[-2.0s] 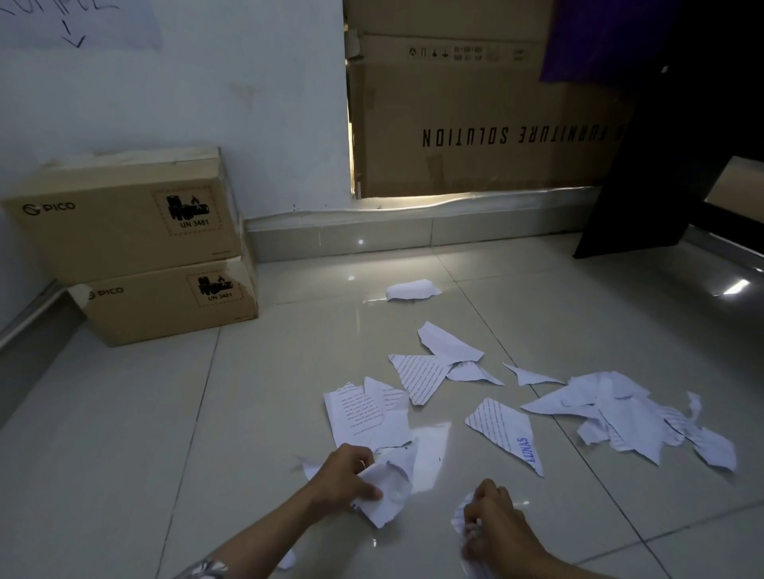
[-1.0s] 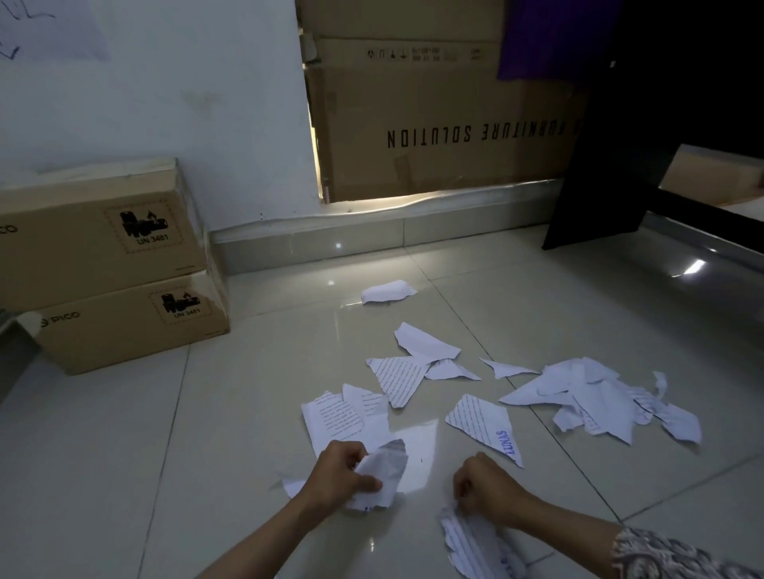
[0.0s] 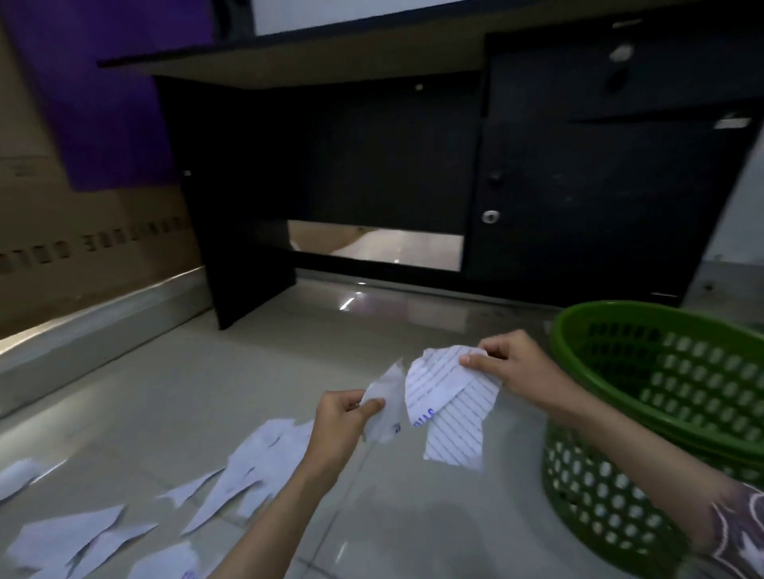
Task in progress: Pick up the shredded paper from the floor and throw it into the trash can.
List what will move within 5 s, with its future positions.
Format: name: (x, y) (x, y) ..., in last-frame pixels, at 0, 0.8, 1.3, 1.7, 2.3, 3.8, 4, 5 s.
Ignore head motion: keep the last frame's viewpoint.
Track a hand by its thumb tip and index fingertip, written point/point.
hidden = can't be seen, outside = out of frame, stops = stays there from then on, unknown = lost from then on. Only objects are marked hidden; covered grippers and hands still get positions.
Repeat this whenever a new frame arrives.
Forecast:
crumpled white paper scrap: (386, 404) (610, 369) hidden hidden hidden hidden hidden hidden
printed paper scraps with blue stamp: (451, 400) (730, 374) hidden hidden hidden hidden hidden hidden
left hand: (381, 403)/(385, 421) (658, 312)/(653, 333) (548, 299)/(551, 311) (390, 347)/(391, 350) outside outside outside outside
right hand: (457, 360)/(482, 379) (759, 334)/outside (632, 299)/(634, 318) (434, 315)/(433, 323) (168, 494)/(162, 501) outside outside outside

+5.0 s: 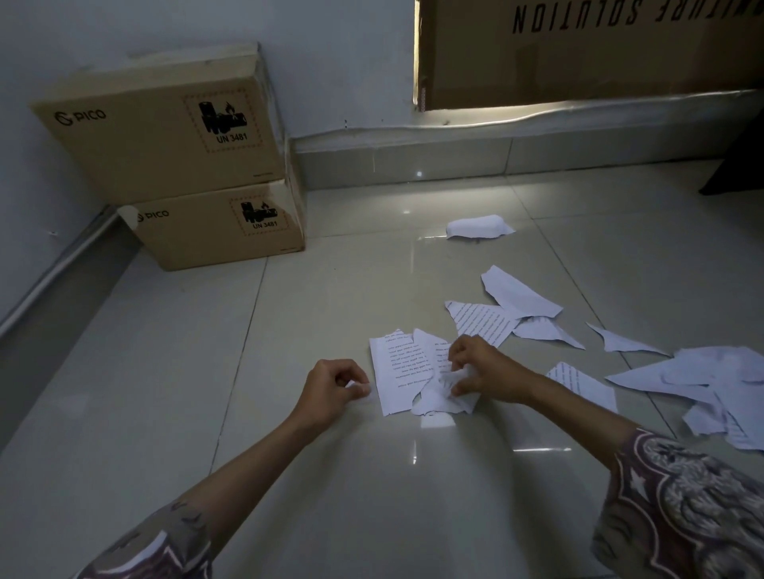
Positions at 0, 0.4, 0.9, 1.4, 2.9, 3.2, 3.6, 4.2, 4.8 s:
tiny white paper scrap: (356, 386) (382, 384) (549, 344) hidden hidden hidden hidden hidden hidden
pointed white paper scrap: (442, 394) (448, 394) (627, 351) hidden hidden hidden hidden hidden hidden
torn paper with printed paragraph: (399, 370) (399, 370) (399, 370) (399, 370) (399, 370) (399, 370) (399, 370) (394, 368) (393, 350)
triangular papers with text lines: (481, 321) (481, 321) (481, 321) (481, 321) (481, 321) (481, 321) (481, 321) (481, 321) (495, 369)
left hand: (368, 388)/(367, 390) (384, 380)/(382, 383) (523, 334)/(521, 337) outside unknown
right hand: (445, 390)/(450, 374) (456, 397)/(460, 395) (610, 359)/(629, 367) unknown

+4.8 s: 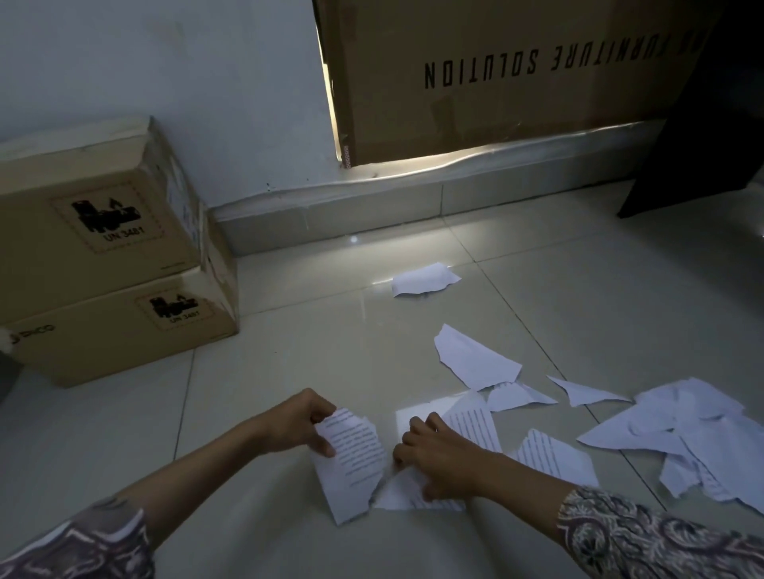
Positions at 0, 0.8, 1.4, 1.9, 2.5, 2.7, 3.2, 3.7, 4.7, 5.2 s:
torn paper with printed paragraph: (351, 462) (368, 478) (393, 400) (708, 336) hidden hidden hidden hidden hidden hidden
triangular papers with text lines: (466, 436) (476, 456) (460, 399) outside hidden hidden hidden hidden hidden hidden
blank angular paper piece: (474, 359) (474, 359) (474, 359) (474, 359) (474, 359) (474, 359) (474, 359) (474, 359) (474, 359) (492, 367)
left hand: (335, 452)/(337, 441) (359, 450)/(356, 436) (378, 387)/(370, 391) (654, 304)/(662, 332) unknown
right hand: (420, 480)/(400, 448) (447, 436)/(443, 428) (462, 369)/(472, 370) outside unknown

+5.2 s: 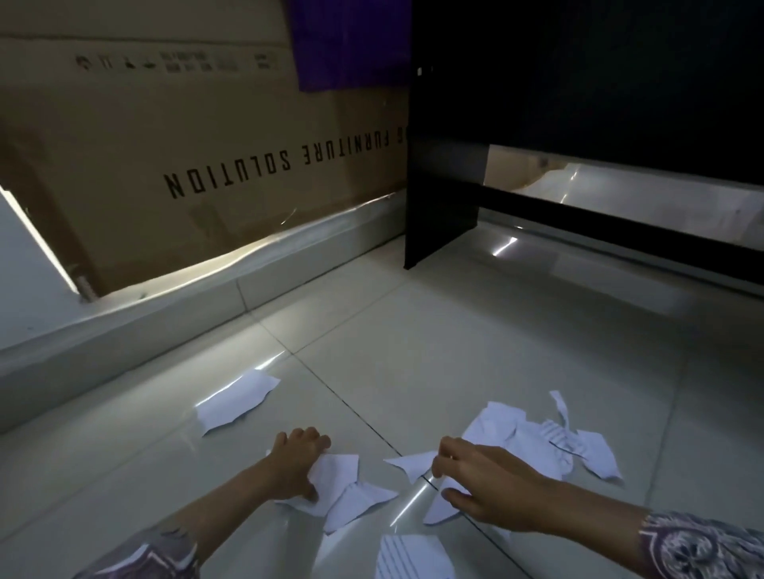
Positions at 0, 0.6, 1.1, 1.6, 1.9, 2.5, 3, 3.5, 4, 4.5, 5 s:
blank angular paper piece: (327, 480) (312, 469) (228, 410) (227, 417) (227, 411) (220, 383) (236, 385) (270, 400) (409, 384) outside outside
oblong blank paper scrap: (236, 400) (236, 400) (236, 400) (258, 385) (262, 381) (259, 353) (282, 358) (320, 375) (454, 372) outside outside
small triangular paper scrap: (356, 504) (356, 504) (351, 494) (350, 493) (349, 493) (352, 508) (392, 554) (407, 550) (525, 443) outside hidden
paper piece stamped LUNAS: (413, 559) (413, 559) (413, 559) (413, 559) (413, 559) (413, 559) outside outside (507, 479) outside outside
left hand: (322, 489)/(331, 436) (310, 464)/(310, 456) (234, 408)/(216, 411) (230, 424)/(210, 419) (224, 416)/(212, 411) (221, 387)/(204, 387) (234, 390)/(217, 387) (268, 404)/(253, 402) (403, 380)/(385, 388) (749, 354)/(713, 355) outside
right hand: (440, 477)/(434, 464) (405, 468)/(402, 461) (353, 467)/(345, 453) (352, 487)/(326, 450) (355, 480)/(331, 457) (345, 510)/(350, 500) (398, 557)/(389, 539) (400, 539)/(405, 538) (507, 422)/(504, 429) outside unknown

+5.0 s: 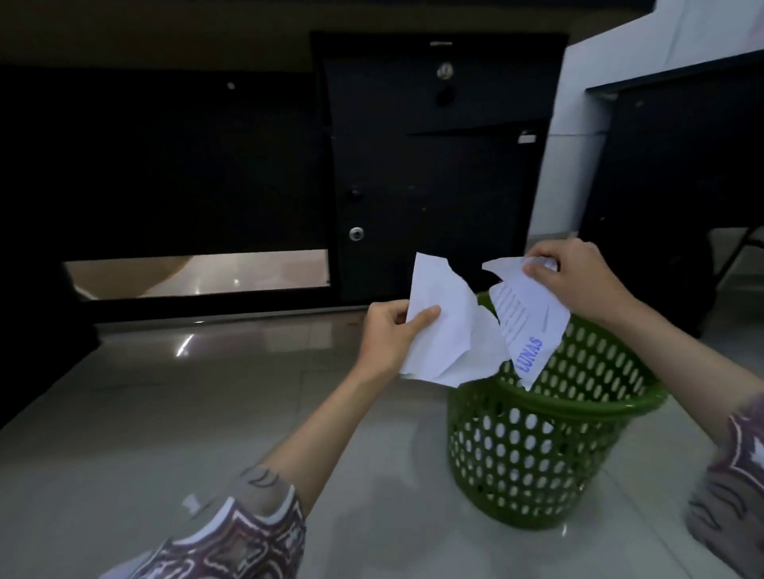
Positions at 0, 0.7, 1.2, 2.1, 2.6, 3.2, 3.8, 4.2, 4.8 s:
left hand: (438, 308)/(427, 332) (473, 308)/(470, 325) (339, 340)/(332, 355) outside outside outside outside outside outside
right hand: (526, 262)/(520, 269) (541, 309)/(536, 301) (398, 328)/(395, 331) outside outside outside outside outside outside

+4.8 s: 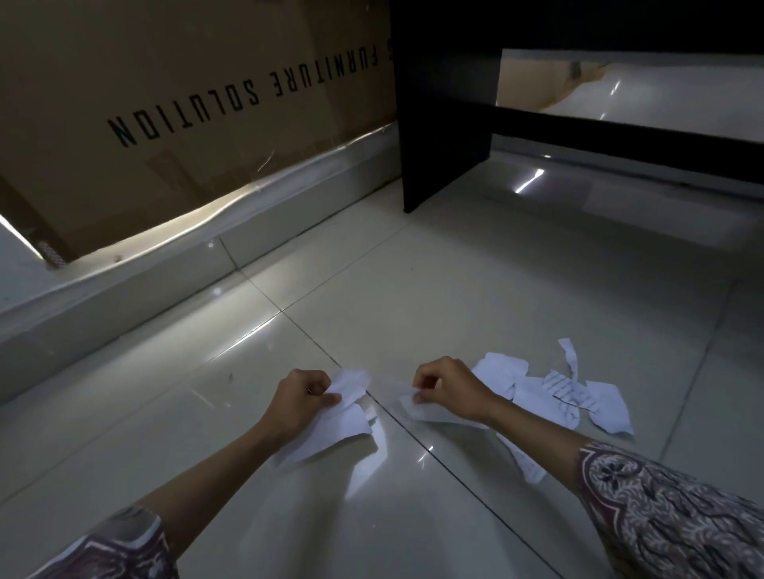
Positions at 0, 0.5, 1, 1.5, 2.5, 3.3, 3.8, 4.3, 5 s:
long tapered white paper scraps: (331, 418) (417, 353) (680, 316) hidden hidden hidden hidden hidden hidden
narrow jagged white paper scraps: (432, 408) (548, 341) outside hidden hidden hidden hidden hidden hidden
creased white paper scrap: (498, 372) (498, 372) (498, 372) (498, 372) (498, 372) (498, 372) (488, 379) (491, 378) (504, 331)
left hand: (337, 395)/(317, 401) (418, 333)/(402, 343) (655, 293)/(652, 312) unknown
right hand: (414, 399)/(415, 397) (518, 321)/(519, 324) outside unknown

